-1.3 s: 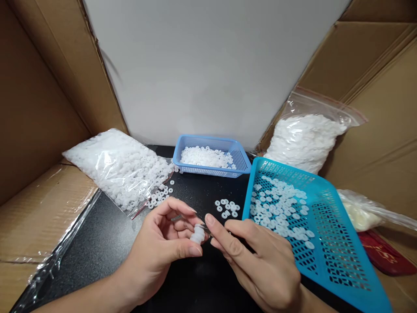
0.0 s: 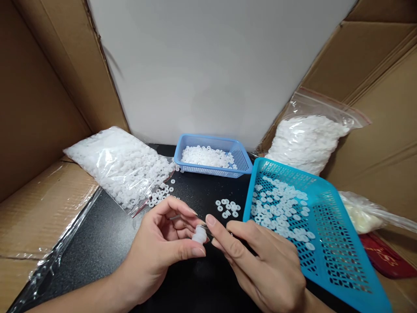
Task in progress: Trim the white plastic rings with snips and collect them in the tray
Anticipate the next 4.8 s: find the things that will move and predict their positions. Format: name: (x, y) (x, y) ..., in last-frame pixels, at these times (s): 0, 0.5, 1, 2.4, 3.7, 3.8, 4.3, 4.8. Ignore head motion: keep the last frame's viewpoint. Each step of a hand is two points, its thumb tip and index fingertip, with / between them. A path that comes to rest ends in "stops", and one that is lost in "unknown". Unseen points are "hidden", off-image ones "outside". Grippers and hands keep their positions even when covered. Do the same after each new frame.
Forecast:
metal thread snips: (208, 230) (207, 231) (207, 232) (224, 219) stops
stack of white plastic rings: (199, 235) (199, 235) (199, 236) (208, 243) (209, 244) (210, 245) (210, 245) (208, 243)
left hand: (210, 252)/(191, 217) (209, 251)/(192, 218) (212, 250)/(194, 218) (211, 250)/(213, 225) (209, 249)/(212, 214) stops
right hand: (222, 238)/(204, 219) (221, 237)/(204, 219) (224, 240)/(206, 220) (210, 244)/(208, 233) (210, 243)/(201, 226) (212, 243)/(201, 224) (212, 236)/(202, 219) (212, 240)/(198, 219)

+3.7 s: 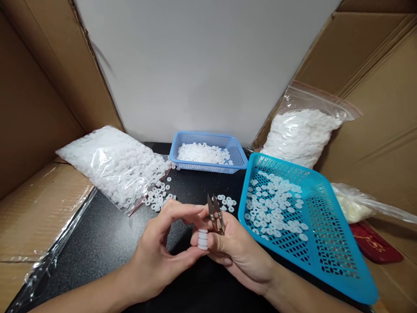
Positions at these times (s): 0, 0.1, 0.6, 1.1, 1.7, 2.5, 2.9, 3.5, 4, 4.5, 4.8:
metal thread snips: (216, 217) (217, 216) (217, 217) (215, 218) (215, 218) (218, 216) (220, 217) (206, 229) (203, 237) (209, 225) (213, 219)
stack of white plastic rings: (203, 240) (203, 241) (204, 241) (201, 239) (203, 241) (201, 239) (200, 239) (191, 232) (192, 235) (193, 238) (193, 238)
left hand: (203, 244)/(205, 211) (204, 247)/(204, 211) (203, 244)/(207, 210) (201, 242)/(205, 210) (203, 248)/(204, 211) (201, 246)/(205, 217) (200, 246)/(207, 218) (201, 240)/(194, 201) (203, 247)/(196, 203) (205, 247)/(199, 204) (207, 248)/(200, 204)
right hand: (203, 239)/(195, 222) (204, 239)/(196, 221) (205, 233)/(196, 216) (204, 236)/(192, 216) (206, 237)/(194, 219) (205, 233)/(196, 216) (200, 240)/(197, 217) (219, 229)/(196, 213) (218, 235)/(194, 228) (219, 239)/(194, 229) (221, 244)/(193, 231)

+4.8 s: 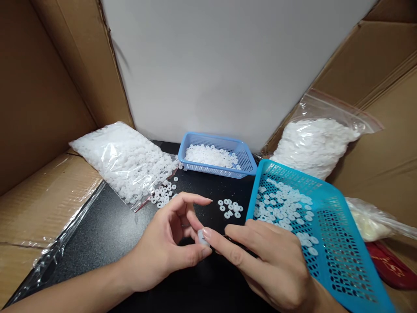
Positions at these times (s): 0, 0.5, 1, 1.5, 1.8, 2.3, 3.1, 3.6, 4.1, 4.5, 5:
metal thread snips: (223, 221) (229, 212) (206, 253) (187, 271) (184, 266) (181, 266) (180, 268) (184, 269) (185, 269) (185, 270) (182, 272)
stack of white plastic rings: (203, 238) (208, 235) (197, 144) hidden hidden hidden hidden hidden hidden hidden hidden
left hand: (216, 249)/(212, 204) (214, 251)/(209, 198) (204, 145)/(204, 141) (186, 197)/(184, 203) (181, 181)/(180, 178) (179, 177)/(180, 170) (169, 202)/(173, 183) (182, 191)/(190, 180) (181, 198)/(184, 197) (182, 192)/(182, 195) (183, 193)/(182, 189)
right hand: (232, 247)/(203, 232) (229, 212)/(214, 196) (188, 250)/(202, 264) (177, 274)/(188, 285) (172, 273)/(185, 284) (169, 275)/(177, 282) (168, 278)/(180, 285) (167, 279)/(186, 287) (169, 278)/(191, 285) (169, 280)/(189, 287) (166, 281)/(182, 288)

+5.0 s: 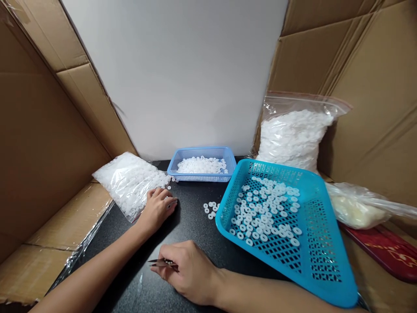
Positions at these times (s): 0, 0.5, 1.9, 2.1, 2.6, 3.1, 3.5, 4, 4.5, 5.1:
metal thread snips: (164, 263) (164, 263) (166, 264) (166, 264) (164, 264) (166, 259) (166, 259) (177, 248) (182, 215) (185, 227)
stack of white plastic rings: hidden hidden hidden hidden hidden hidden hidden hidden (166, 204) (165, 230)
left hand: (176, 203)/(176, 199) (178, 202)/(179, 194) (166, 201)/(169, 195) (170, 202)/(174, 195) (174, 207)/(180, 200) (172, 205)/(179, 199) (173, 206)/(180, 200) (172, 201)/(179, 195) (169, 213)/(173, 210) (167, 240)/(179, 209)
right hand: (151, 270)/(163, 275) (152, 270)/(163, 275) (155, 273)/(164, 279) (154, 271)/(167, 278) (154, 271)/(167, 276) (154, 268)/(169, 273) (155, 266)/(170, 271) (160, 246)/(176, 259) (167, 212)/(163, 212) (163, 239)/(165, 220)

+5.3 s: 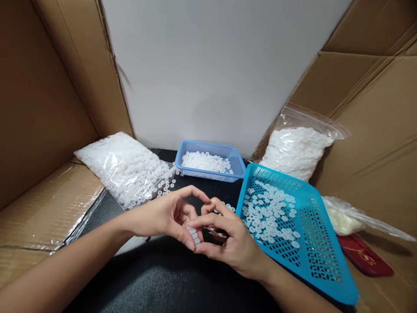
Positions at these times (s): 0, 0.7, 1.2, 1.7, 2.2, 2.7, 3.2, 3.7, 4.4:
metal thread snips: (217, 233) (230, 234) (228, 235) (228, 233) (231, 225) (213, 220) (204, 219) (204, 221) (236, 219)
stack of white plastic rings: (194, 236) (205, 236) (207, 239) (206, 241) (205, 232) (197, 217) (194, 209) (196, 212) (199, 216)
left hand: (199, 253)/(211, 207) (210, 232)/(218, 205) (210, 231)/(218, 203) (201, 217)/(209, 222) (203, 225)/(204, 229) (200, 219)/(200, 212) (198, 213)/(190, 208) (201, 216)/(192, 212) (203, 224)/(191, 186)
right hand: (191, 247)/(188, 226) (196, 244)/(200, 225) (197, 250)/(202, 229) (200, 252)/(200, 232) (212, 245)/(201, 216) (220, 230)/(214, 198) (212, 227)/(210, 201) (211, 227)/(206, 200) (207, 229)/(207, 200)

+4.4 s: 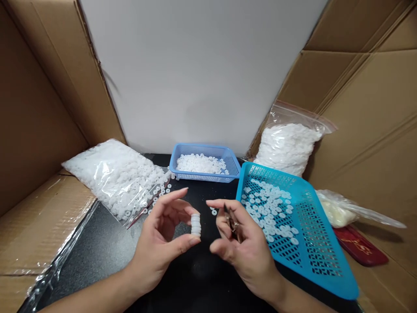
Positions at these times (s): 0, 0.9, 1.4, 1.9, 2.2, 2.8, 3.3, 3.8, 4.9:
metal thread snips: (233, 225) (233, 229) (220, 219) (218, 220) (217, 220) (222, 217) (224, 217) (255, 202) (264, 197)
stack of white plastic rings: (195, 225) (201, 233) (202, 236) (203, 236) (201, 235) (205, 236) (201, 229) (199, 224) (200, 231)
left hand: (200, 233)/(186, 194) (204, 249)/(189, 198) (204, 247)/(186, 195) (200, 247)/(189, 199) (200, 243)/(191, 200) (206, 250)/(193, 196) (201, 233)/(190, 194) (199, 229)/(188, 187) (206, 226)/(202, 209)
right hand: (204, 239)/(203, 207) (205, 237)/(204, 223) (206, 234)/(197, 229) (204, 229)/(201, 235) (205, 234)/(197, 229) (205, 240)/(210, 233) (202, 233)/(205, 236) (236, 201)/(234, 205) (247, 193)/(242, 194)

